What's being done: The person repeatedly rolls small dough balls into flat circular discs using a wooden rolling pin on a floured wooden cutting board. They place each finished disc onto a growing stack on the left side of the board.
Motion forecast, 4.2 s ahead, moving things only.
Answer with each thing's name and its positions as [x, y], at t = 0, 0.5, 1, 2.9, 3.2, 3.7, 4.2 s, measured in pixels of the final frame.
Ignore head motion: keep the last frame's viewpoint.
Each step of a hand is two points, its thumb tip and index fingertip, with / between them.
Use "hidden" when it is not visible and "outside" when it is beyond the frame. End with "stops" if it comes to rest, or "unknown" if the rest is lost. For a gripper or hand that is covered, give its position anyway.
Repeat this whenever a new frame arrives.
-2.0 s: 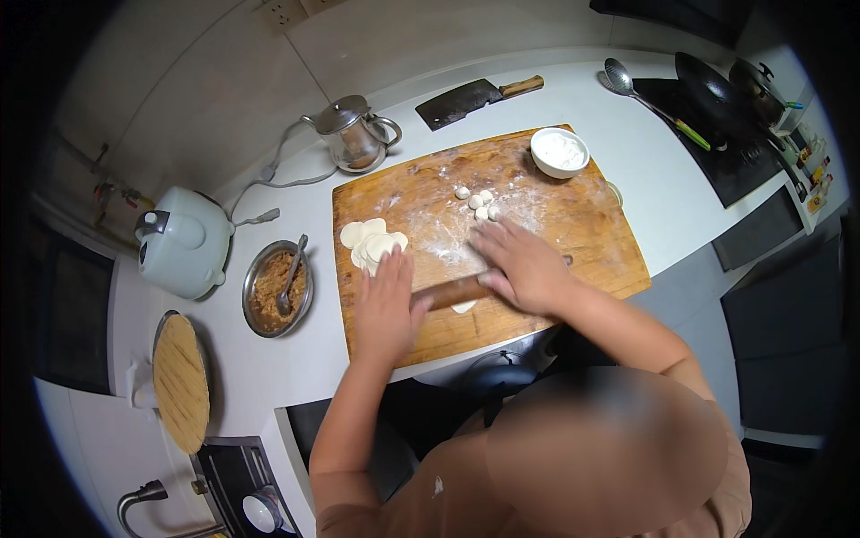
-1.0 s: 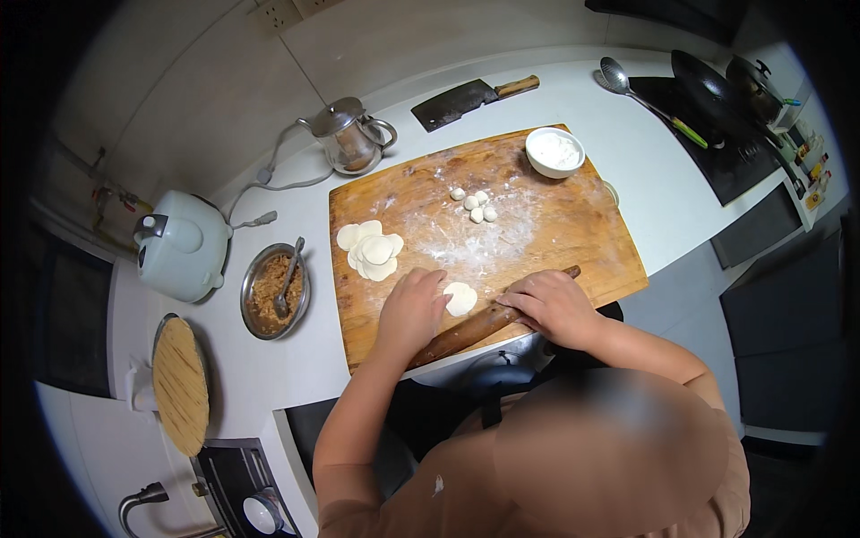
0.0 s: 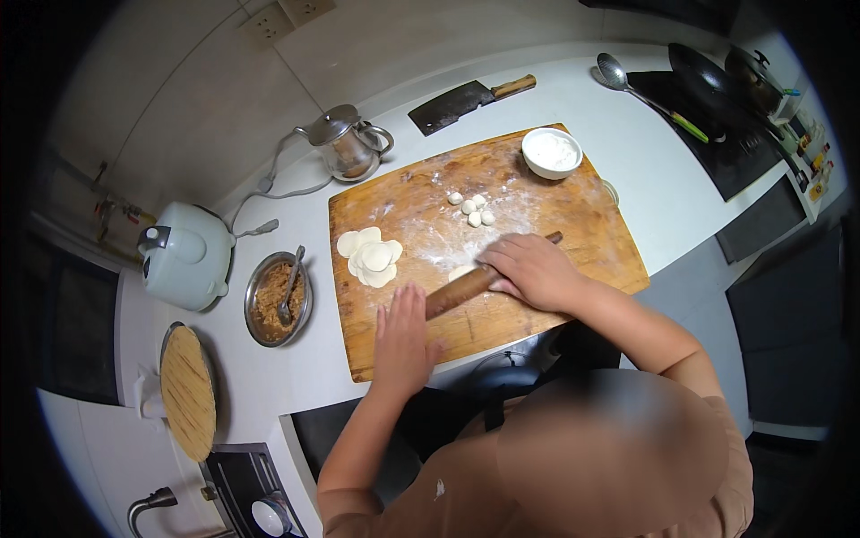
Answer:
wooden rolling pin: [466, 285] [472, 292] [498, 295] [473, 314] [478, 314] [503, 302] [514, 302]
white dough piece: [461, 274] [461, 274] [487, 306] [458, 284] [420, 269] [388, 252] [388, 252]
white dough piece: [474, 219] [474, 219] [474, 219] [474, 219] [474, 219] [474, 217] [463, 265]
left hand: [437, 334]/[417, 287] [447, 318]/[432, 282] [477, 300]/[473, 289] [450, 279]/[442, 270] [410, 271]/[407, 258] [470, 231]/[465, 221] [456, 275]/[457, 250]
right hand: [494, 286]/[482, 258] [505, 293]/[489, 259] [525, 296]/[512, 280] [505, 318]/[486, 294] [517, 313]/[499, 291] [539, 303]/[523, 282] [555, 296]/[537, 278]

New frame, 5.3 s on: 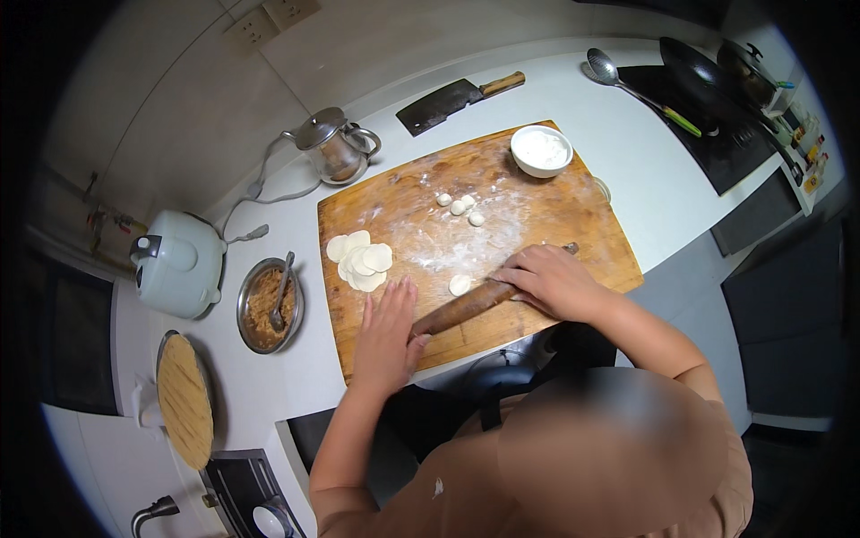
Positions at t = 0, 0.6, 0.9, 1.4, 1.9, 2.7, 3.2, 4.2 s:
wooden rolling pin: [478, 299] [460, 288] [472, 303] [492, 312] [472, 272] [472, 305] [480, 318] [496, 314]
white dough piece: [461, 285] [461, 285] [456, 281] [469, 295] [464, 285] [461, 296] [459, 303] [438, 262]
left hand: [423, 335]/[412, 284] [425, 329]/[404, 283] [449, 285]/[433, 275] [457, 314]/[451, 293] [429, 279]/[407, 234] [433, 317]/[427, 283] [460, 292]/[449, 286] [429, 281]/[426, 256]
right hand: [518, 295]/[497, 276] [489, 301]/[474, 254] [506, 301]/[485, 285] [525, 312]/[505, 294] [487, 259]/[490, 218] [503, 317]/[488, 277] [513, 321]/[492, 302] [526, 315]/[506, 299]

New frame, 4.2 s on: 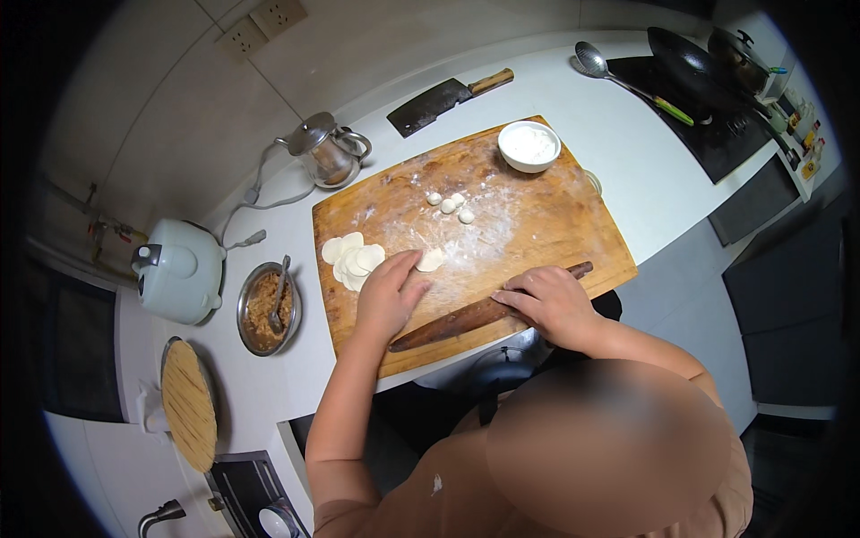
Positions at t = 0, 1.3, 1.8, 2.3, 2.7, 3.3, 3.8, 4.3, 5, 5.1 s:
wooden rolling pin: [489, 309] [483, 311] [485, 310] [453, 265] [452, 284] [470, 300] [462, 283] [468, 295] [481, 298] [483, 295]
white dough piece: [430, 260] hidden [453, 283] [440, 281] [440, 281] [440, 281] [440, 281] [440, 281] [461, 305] [459, 303]
left hand: [422, 279]/[419, 254] [453, 276]/[454, 235] [445, 317]/[454, 273] [424, 289]/[402, 240] [429, 328]/[403, 280] [451, 307]/[437, 274] [444, 333]/[420, 285] [434, 309]/[427, 278] [464, 300]/[459, 293] [459, 298]/[455, 286]
right hand: [520, 309]/[498, 294] [515, 308]/[497, 294] [518, 305]/[498, 292] [467, 256]/[464, 218] [466, 296]/[453, 253] [502, 307]/[484, 279] [488, 278]/[471, 252] [502, 309]/[487, 267] [500, 300]/[478, 276] [500, 299]/[478, 273]

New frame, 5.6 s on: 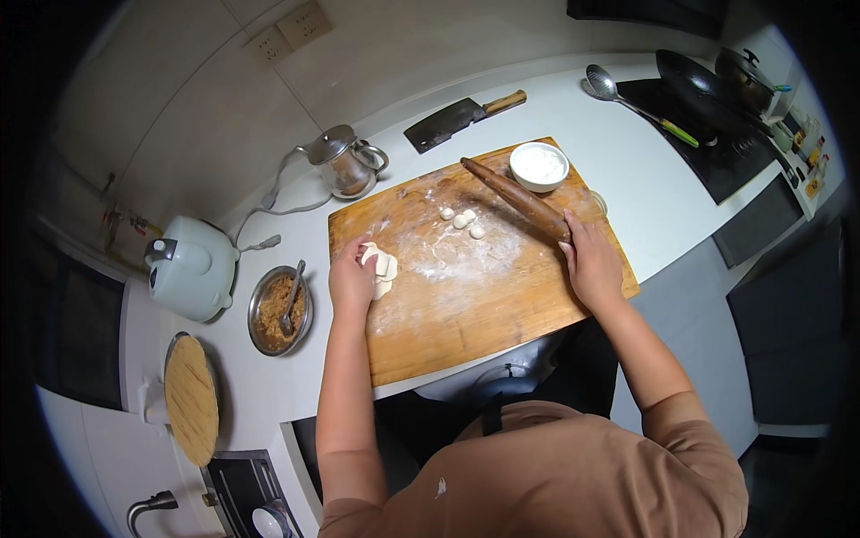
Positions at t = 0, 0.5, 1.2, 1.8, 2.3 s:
white dough piece: [477, 231] [473, 241] [467, 254] hidden hidden
left hand: [372, 258]/[367, 238] [477, 233]/[475, 209] [453, 260]/[457, 238] [506, 300]/[524, 261] [513, 294]/[520, 251]

